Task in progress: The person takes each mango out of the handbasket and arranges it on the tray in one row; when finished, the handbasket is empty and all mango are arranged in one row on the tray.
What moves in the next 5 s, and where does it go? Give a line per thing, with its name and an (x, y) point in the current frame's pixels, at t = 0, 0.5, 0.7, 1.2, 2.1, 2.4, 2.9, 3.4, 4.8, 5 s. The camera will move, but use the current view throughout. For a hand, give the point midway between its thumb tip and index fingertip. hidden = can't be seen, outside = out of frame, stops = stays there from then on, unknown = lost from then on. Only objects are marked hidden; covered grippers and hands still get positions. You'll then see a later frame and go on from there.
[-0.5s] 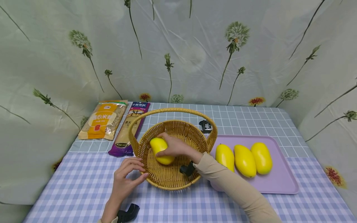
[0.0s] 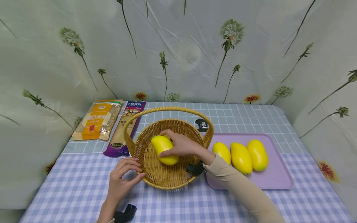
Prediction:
yellow mango: (165, 151) (172, 148) (175, 149) (185, 151) (236, 146) (254, 142) (275, 143) (286, 147) (276, 156) (275, 156)
right hand: (158, 145) (166, 143) (170, 144) (183, 149) (238, 145) (257, 141) (279, 143) (291, 146) (280, 153) (281, 153)

